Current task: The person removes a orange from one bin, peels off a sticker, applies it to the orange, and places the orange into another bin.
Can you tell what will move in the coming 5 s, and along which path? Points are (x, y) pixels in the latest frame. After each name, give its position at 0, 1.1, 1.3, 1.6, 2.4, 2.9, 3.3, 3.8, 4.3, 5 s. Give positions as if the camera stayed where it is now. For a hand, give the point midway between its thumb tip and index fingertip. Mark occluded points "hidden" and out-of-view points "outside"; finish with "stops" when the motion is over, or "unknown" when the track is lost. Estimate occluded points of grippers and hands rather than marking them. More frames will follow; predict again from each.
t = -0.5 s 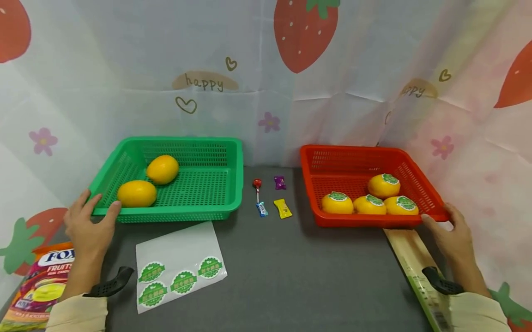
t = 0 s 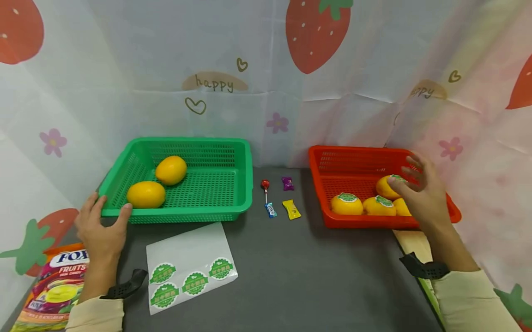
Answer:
orange: (146, 195) (146, 195) (146, 195) (146, 195) (175, 181) (277, 224) (297, 241) (289, 248) stops
left hand: (125, 198) (123, 197) (123, 198) (124, 198) (124, 197) (124, 197) (120, 198) (166, 251) (171, 259) (172, 263)
right hand: (385, 165) (164, 177) (156, 181) (152, 186) (176, 179) (271, 218) (291, 233) (285, 241) stops

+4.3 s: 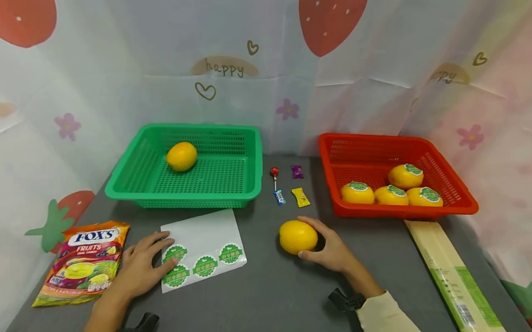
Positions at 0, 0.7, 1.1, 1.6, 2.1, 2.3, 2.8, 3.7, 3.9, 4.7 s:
round green sticker: (175, 254) (175, 254) (175, 254) (170, 251) (169, 248) (171, 251) (177, 253) (175, 251) (175, 251) (172, 239)
left hand: (181, 244) (182, 248) (184, 242) (175, 233) (176, 233) (181, 239) (185, 241) (176, 257) (181, 254) (185, 238)

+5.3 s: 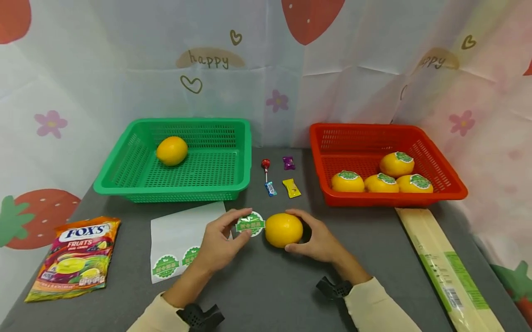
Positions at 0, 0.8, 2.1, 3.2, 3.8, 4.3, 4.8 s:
round green sticker: (250, 223) (283, 223) (290, 221) (283, 221) stops
left hand: (249, 218) (281, 217) (284, 222) (280, 216) (278, 212) (284, 215) (284, 219)
right hand: (282, 224) (285, 216) (289, 217) (285, 214) (287, 211) unknown

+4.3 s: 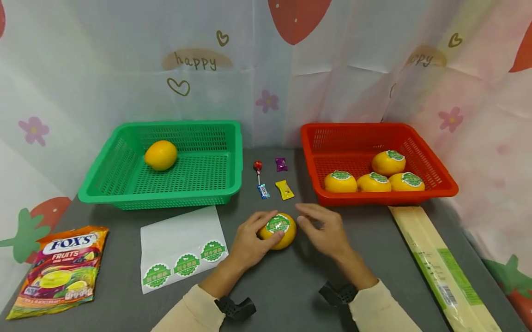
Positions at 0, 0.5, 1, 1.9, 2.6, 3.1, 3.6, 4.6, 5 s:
orange: (278, 231) (278, 230) (282, 225) (358, 158) (357, 166) stops
round green sticker: (278, 224) (278, 224) (280, 219) (360, 150) (359, 161) stops
left hand: (277, 217) (278, 221) (283, 218) (354, 155) (350, 165) (345, 143) (269, 124) (102, 182) (101, 185)

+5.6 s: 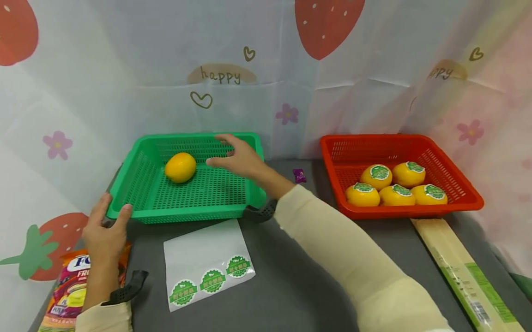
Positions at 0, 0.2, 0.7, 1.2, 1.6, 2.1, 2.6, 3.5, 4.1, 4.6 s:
orange: (180, 167) (180, 167) (179, 169) (204, 186) (205, 180) (270, 199) (308, 239) (303, 246) stops
left hand: (125, 197) (125, 198) (125, 198) (126, 198) (126, 198) (126, 198) (139, 195) (236, 254) (232, 252) (237, 247)
right hand: (213, 149) (187, 158) (171, 167) (198, 186) (204, 178) (262, 195) (298, 232) (296, 241) stops

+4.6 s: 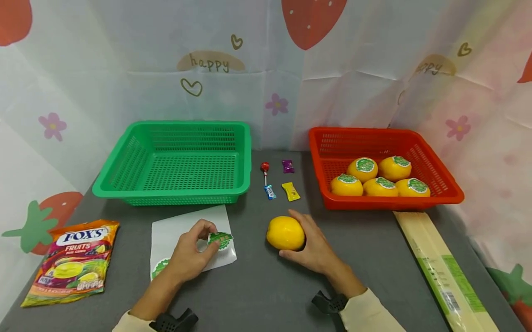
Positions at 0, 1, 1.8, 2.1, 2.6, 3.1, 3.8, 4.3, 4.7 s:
orange: (285, 233) (283, 231) (282, 231) (285, 232) (285, 232) (284, 229) (283, 228) (284, 228) (316, 177)
round green sticker: (219, 240) (282, 231) (283, 231) (287, 236) (288, 232) (284, 227) (283, 224) (284, 223) (315, 172)
left hand: (221, 232) (279, 224) (274, 219) (277, 220) (281, 223) (278, 218) (280, 221) (283, 222) (311, 178)
right hand: (280, 227) (282, 222) (282, 219) (283, 218) (288, 213) (288, 210) (336, 191) (428, 185) (427, 192)

